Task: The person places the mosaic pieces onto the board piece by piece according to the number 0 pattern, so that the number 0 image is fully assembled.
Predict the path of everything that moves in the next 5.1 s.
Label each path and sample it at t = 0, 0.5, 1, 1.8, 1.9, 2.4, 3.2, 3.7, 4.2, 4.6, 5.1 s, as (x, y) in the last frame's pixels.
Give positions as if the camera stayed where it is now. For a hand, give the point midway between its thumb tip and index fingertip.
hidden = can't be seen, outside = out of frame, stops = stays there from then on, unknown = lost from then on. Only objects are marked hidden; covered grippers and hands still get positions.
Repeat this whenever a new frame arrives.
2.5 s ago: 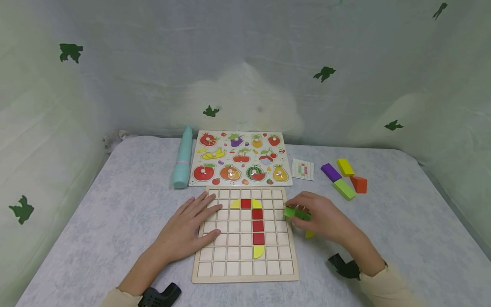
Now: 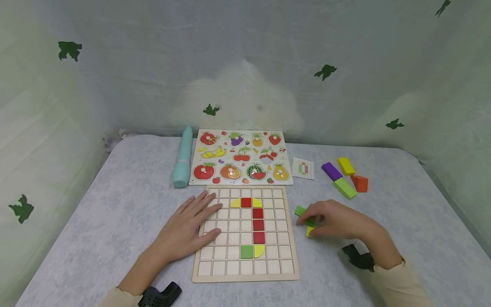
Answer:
yellow quarter-circle mosaic tile: (309, 230) (303, 229) (300, 228) (263, 233) (257, 236) (235, 248) stops
right hand: (295, 230) (292, 232) (291, 230) (254, 236) (248, 238) (226, 251) (224, 254) (235, 248) (258, 228) (276, 213) (288, 210)

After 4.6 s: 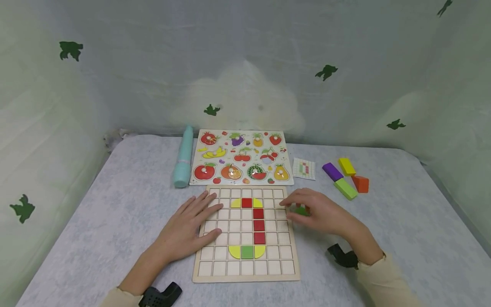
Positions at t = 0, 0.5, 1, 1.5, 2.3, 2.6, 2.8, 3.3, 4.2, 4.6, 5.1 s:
green square mosaic tile: (301, 211) (301, 211) (301, 211) (290, 211) (255, 221) (240, 234) (237, 237) stops
right hand: (277, 213) (289, 210) (291, 212) (282, 213) (246, 222) (231, 234) (228, 236) (225, 241) (251, 222) (281, 205) (299, 206)

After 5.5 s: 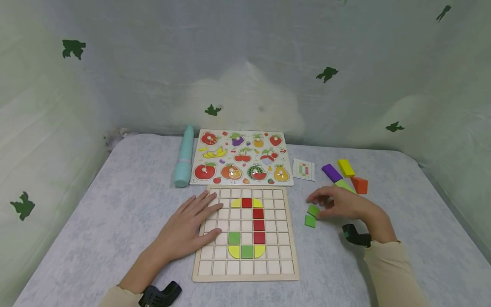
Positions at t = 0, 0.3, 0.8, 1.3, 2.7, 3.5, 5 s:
green square mosaic tile: (313, 210) (310, 206) (307, 202) (282, 199) (234, 225) stops
green square mosaic tile: (310, 221) (310, 221) (310, 221) (310, 221) (310, 221) hidden (286, 206)
right hand: (303, 209) (302, 206) (298, 203) (274, 201) (231, 227) (274, 218) (280, 208)

